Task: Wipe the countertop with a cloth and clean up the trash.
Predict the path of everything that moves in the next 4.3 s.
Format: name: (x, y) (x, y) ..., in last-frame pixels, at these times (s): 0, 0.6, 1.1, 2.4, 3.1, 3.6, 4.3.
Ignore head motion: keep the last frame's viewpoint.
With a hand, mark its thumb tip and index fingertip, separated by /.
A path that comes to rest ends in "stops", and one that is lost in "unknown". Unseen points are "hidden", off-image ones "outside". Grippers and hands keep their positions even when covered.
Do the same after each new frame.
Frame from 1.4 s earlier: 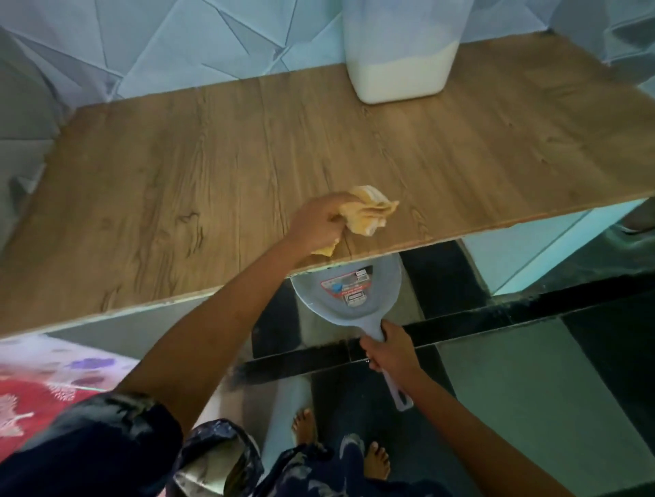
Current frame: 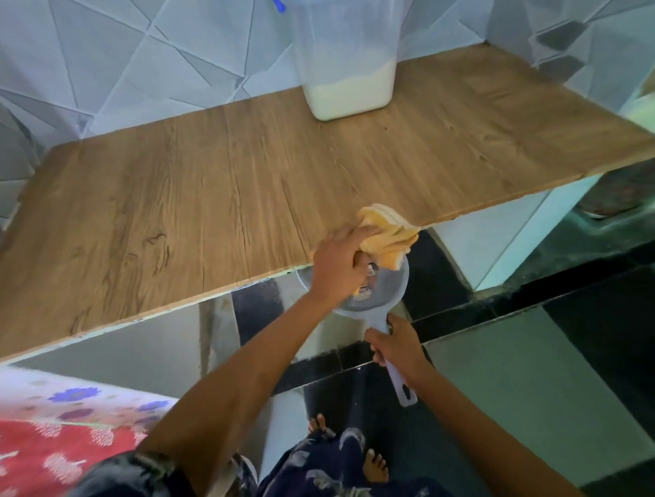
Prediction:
yellow cloth: (385, 236) (393, 219) (292, 146) (477, 188) (519, 183) (464, 117) (465, 189)
grey plastic dustpan: (364, 295) (387, 289) (385, 278) (447, 256) (487, 241) (504, 237) (462, 251)
left hand: (358, 254)/(375, 228) (383, 236)/(392, 215) (289, 152)/(289, 144) (446, 195)/(469, 182) (488, 187)/(515, 175) (455, 123)/(458, 112) (449, 197)/(456, 184)
right hand: (365, 331)/(368, 329) (375, 323)/(379, 322) (382, 316)/(385, 314) (447, 290)/(448, 287) (493, 277)/(491, 273) (510, 272)/(509, 267) (478, 291)/(481, 290)

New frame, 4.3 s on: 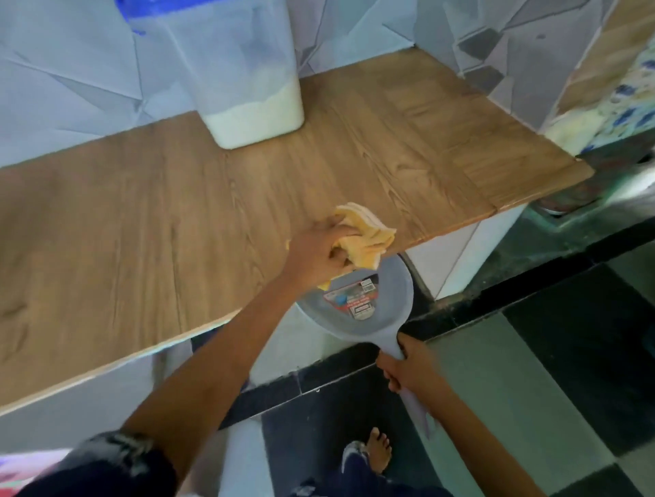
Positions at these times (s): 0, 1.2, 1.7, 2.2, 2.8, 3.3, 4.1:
yellow cloth: (360, 238) outside outside outside outside outside outside
grey plastic dustpan: (362, 307) outside outside outside outside outside outside
left hand: (340, 251)/(354, 229) outside outside outside outside outside outside
right hand: (377, 356)/(380, 355) outside outside outside outside outside outside

